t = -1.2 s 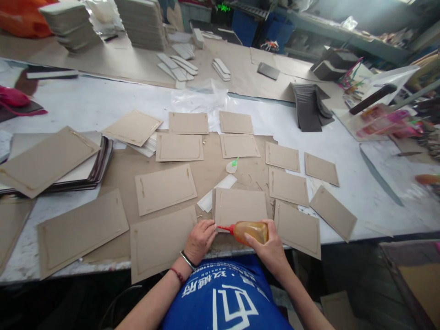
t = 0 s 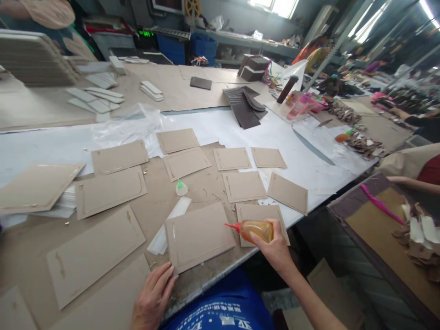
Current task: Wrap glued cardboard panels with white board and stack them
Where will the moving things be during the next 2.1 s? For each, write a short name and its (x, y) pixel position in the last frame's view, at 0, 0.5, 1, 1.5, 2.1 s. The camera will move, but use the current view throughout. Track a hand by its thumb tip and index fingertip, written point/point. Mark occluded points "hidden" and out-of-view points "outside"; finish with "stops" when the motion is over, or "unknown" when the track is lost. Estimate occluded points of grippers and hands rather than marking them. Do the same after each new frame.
glue bottle with red nozzle: (254, 230) (245, 210) (256, 234) (244, 206) (260, 235)
left hand: (172, 280)/(174, 269) (175, 279)/(176, 267) (174, 279)/(175, 269) (174, 279)/(175, 268) (167, 275)/(167, 260)
right hand: (253, 233)/(264, 223) (245, 212)/(252, 203) (255, 237)/(262, 226) (243, 210)/(251, 200) (260, 234)/(262, 227)

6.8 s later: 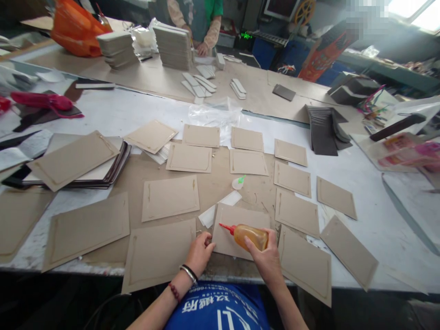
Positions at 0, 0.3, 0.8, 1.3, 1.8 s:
glue bottle with red nozzle: (249, 237) (248, 223) (247, 248) (249, 262) (292, 281)
right hand: (248, 238)/(260, 232) (247, 225)/(259, 220) (246, 250)/(257, 240) (248, 264)/(261, 253) (290, 281)/(304, 276)

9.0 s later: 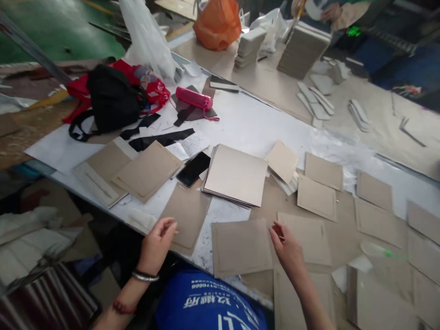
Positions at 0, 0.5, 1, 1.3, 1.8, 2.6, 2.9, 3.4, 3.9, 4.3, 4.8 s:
brown cardboard panel: (241, 247) (239, 247) (256, 253) (263, 254) (279, 237) (270, 172) (251, 178) (239, 177) stops
left hand: (177, 226)/(174, 220) (219, 251)/(215, 246) (238, 257)/(230, 251) (253, 268)/(241, 258) (254, 250)/(247, 242) (228, 195)/(225, 191) (224, 185)/(223, 187) (217, 170)/(215, 173) stops
right hand: (271, 231)/(271, 224) (277, 256)/(271, 248) (298, 259)/(289, 261) (315, 262)/(301, 260) (320, 297)/(312, 285) (282, 195)/(281, 202) (258, 195)/(258, 202) (243, 190)/(240, 198) (243, 188)/(236, 195) (268, 194)/(264, 194) (264, 197)/(261, 195)

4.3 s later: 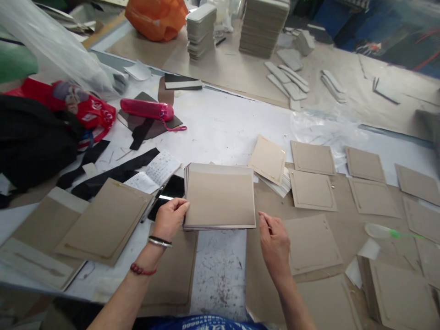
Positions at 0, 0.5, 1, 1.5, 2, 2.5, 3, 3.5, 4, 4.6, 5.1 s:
brown cardboard panel: (220, 199) (220, 198) (220, 199) (221, 199) (220, 200) (230, 214) (246, 292) (244, 278) (245, 280) (241, 279) (242, 277)
white board sheet: (220, 171) (220, 171) (220, 171) (220, 171) (220, 194) (232, 212) (256, 303) (253, 289) (254, 291) (243, 290) (243, 288)
left hand: (190, 203)/(189, 204) (189, 204)/(190, 205) (188, 204)/(189, 205) (189, 205)/(190, 205) (188, 208)/(188, 203) (194, 227)/(186, 221) (216, 306)/(209, 304) (213, 298)/(209, 287) (211, 305)/(212, 291) (207, 305)/(210, 292) (207, 305)/(210, 292)
right hand: (258, 219)/(255, 216) (255, 220)/(252, 214) (252, 220)/(251, 215) (254, 219)/(254, 214) (253, 219)/(254, 215) (268, 246)/(273, 239) (287, 318)/(287, 308) (285, 307)/(277, 293) (284, 308)/(276, 291) (281, 309)/(274, 294) (279, 310)/(274, 295)

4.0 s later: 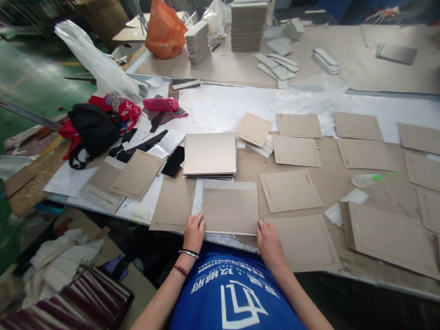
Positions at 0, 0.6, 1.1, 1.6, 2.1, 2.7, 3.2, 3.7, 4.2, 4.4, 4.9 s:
left hand: (203, 221)/(205, 215) (200, 221)/(203, 216) (200, 222)/(203, 216) (201, 220)/(203, 215) (203, 221)/(204, 215) (203, 222)/(204, 215) (204, 225)/(205, 216) (205, 227)/(205, 216) (206, 229)/(206, 217) stops

